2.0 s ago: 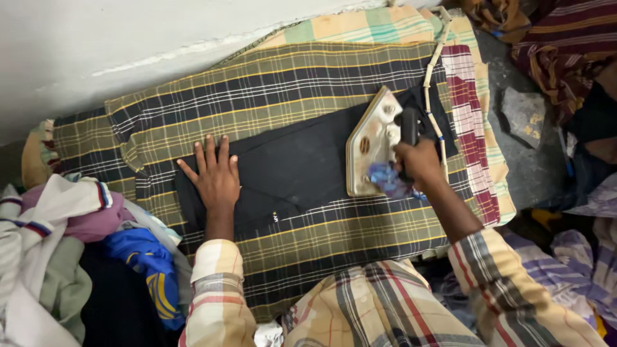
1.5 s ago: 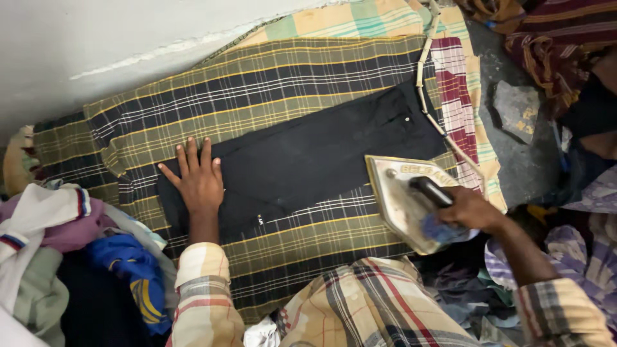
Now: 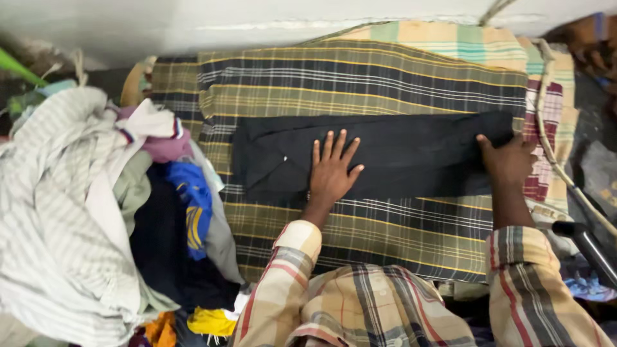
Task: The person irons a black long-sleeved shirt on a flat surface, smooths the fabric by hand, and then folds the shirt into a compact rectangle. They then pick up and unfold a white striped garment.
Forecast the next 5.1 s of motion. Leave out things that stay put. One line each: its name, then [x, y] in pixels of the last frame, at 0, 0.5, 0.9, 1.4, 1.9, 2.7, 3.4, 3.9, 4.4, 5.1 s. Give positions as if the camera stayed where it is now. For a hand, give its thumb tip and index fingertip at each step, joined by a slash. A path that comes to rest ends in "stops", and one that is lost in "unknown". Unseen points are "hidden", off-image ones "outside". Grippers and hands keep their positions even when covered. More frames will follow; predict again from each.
metal iron with black handle: [569, 246] [569, 246] [569, 246] [569, 246] [569, 246] [569, 246] [569, 246] [569, 246] [552, 252] [364, 181]
black buttoned shirt: [374, 156] [370, 161] [358, 167] [323, 163] [323, 152] [368, 182] [380, 178] stops
left hand: [361, 166]/[355, 138] [370, 171]/[365, 142] [363, 158]/[356, 137] [340, 145]/[341, 143] [317, 147]/[302, 137] [325, 168]/[305, 148] [371, 180]/[361, 152] [366, 173]/[351, 146] [340, 173]/[330, 149] [326, 170]/[317, 149]
right hand: [477, 138]/[522, 136] [477, 147]/[510, 149] [414, 146]/[434, 127] [410, 143]/[408, 133] [412, 133]/[413, 136] [441, 182]/[459, 173] [440, 138]/[451, 140] [452, 163]/[480, 136] [580, 262]/[574, 250] [370, 192]/[374, 184]

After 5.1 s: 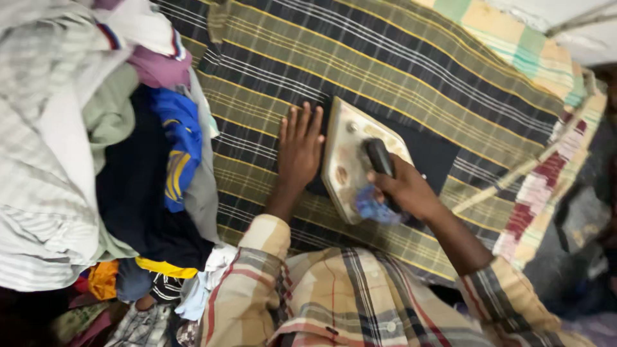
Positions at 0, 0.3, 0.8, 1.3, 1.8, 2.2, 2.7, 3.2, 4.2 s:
metal iron with black handle: [366, 164] [388, 184] [484, 207] [524, 210] [524, 210] [524, 210] [524, 210] [524, 210] [372, 149]
black buttoned shirt: [400, 154] [400, 154] [400, 154] [400, 154] [356, 182] [355, 150] [362, 149] stops
left hand: [323, 138]/[320, 113] [321, 138]/[318, 112] [322, 137]/[320, 111] [348, 175]/[350, 172] [303, 148]/[339, 150] [243, 150]/[278, 137] [329, 139]/[322, 132] [350, 157]/[355, 134] [335, 143]/[339, 131]
right hand: [368, 177]/[373, 168] [394, 194]/[402, 191] [508, 211]/[508, 219] [445, 181]/[469, 178] [418, 245]/[409, 242] [418, 219]/[402, 210] [418, 188]/[423, 180] [538, 200]/[555, 197] [376, 153]/[386, 155]

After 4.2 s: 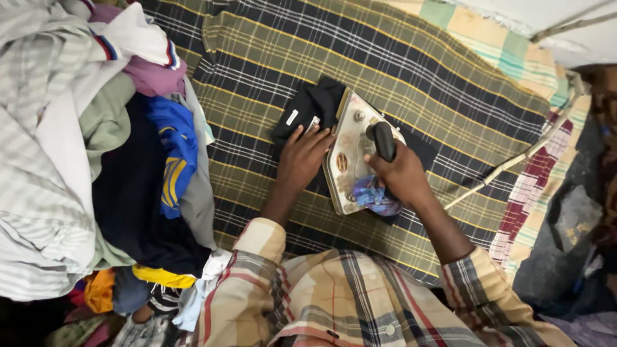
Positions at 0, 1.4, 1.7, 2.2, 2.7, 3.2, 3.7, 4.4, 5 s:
metal iron with black handle: [364, 154] [503, 217] stops
black buttoned shirt: [333, 130] [333, 130] [333, 130] [333, 130] [333, 130] [333, 130] [333, 130] [347, 145] [366, 175]
left hand: [328, 149]/[332, 136] [325, 140]/[317, 135] [330, 146]/[318, 137] [329, 139]/[318, 130] [334, 149]/[336, 136] [331, 152]/[332, 145] [375, 192]/[383, 155] [326, 226]/[328, 223] [377, 169]/[392, 173]
right hand: [368, 158]/[379, 160] [372, 171]/[376, 160] [371, 167]/[375, 159] [373, 170]/[374, 166] [415, 201]/[421, 197] [416, 205]/[423, 203] [378, 194]/[406, 169] [405, 175]/[415, 174] [417, 212]/[437, 205]

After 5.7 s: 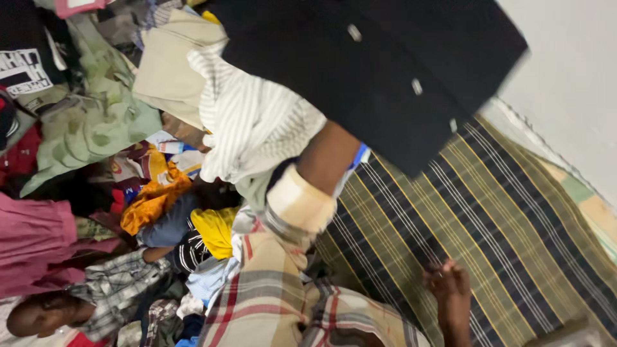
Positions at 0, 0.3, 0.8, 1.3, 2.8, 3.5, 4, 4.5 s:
metal iron with black handle: [574, 337] [574, 337] [574, 337] [574, 337] [574, 337] [574, 337] [574, 337] outside
black buttoned shirt: [381, 63] [154, 21] [136, 32] [171, 47] hidden hidden hidden hidden
white striped shirt: [255, 116] [255, 116] [255, 116] [305, 90] [385, 227] [398, 252] [399, 252] [401, 245]
left hand: [276, 65]/[294, 61] [174, 47]/[190, 34] [112, 24]/outside [230, 84]/[223, 73] [388, 199]/[386, 189] [420, 235]/[418, 227] [420, 235]/[418, 228] [421, 230]/[419, 222]
right hand: [448, 267]/[447, 265] [438, 268]/[438, 264] [435, 270]/[432, 275] [439, 279]/[437, 279] outside outside outside outside

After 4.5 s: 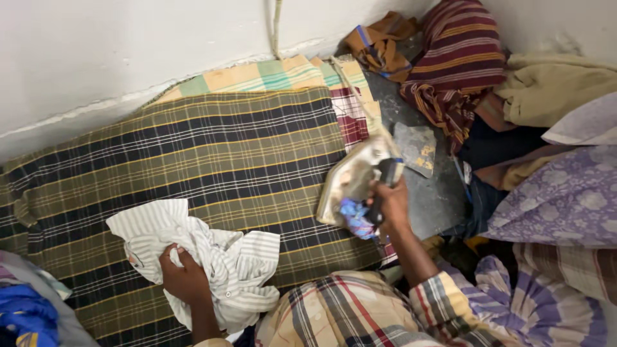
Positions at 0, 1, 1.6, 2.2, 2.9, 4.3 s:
metal iron with black handle: [361, 183] [388, 160] stops
white striped shirt: [202, 260] [222, 259] [257, 253] [213, 126] [225, 155] [195, 173]
left hand: [179, 249]/[174, 246] [216, 254]/[204, 246] [211, 257]/[170, 214] outside outside [272, 291]/[273, 285]
right hand: [367, 184]/[374, 174] [400, 126]/[404, 124] [264, 269]/[248, 257] [273, 74]/[249, 8] [178, 130]/[133, 88] [220, 220]/[209, 217]

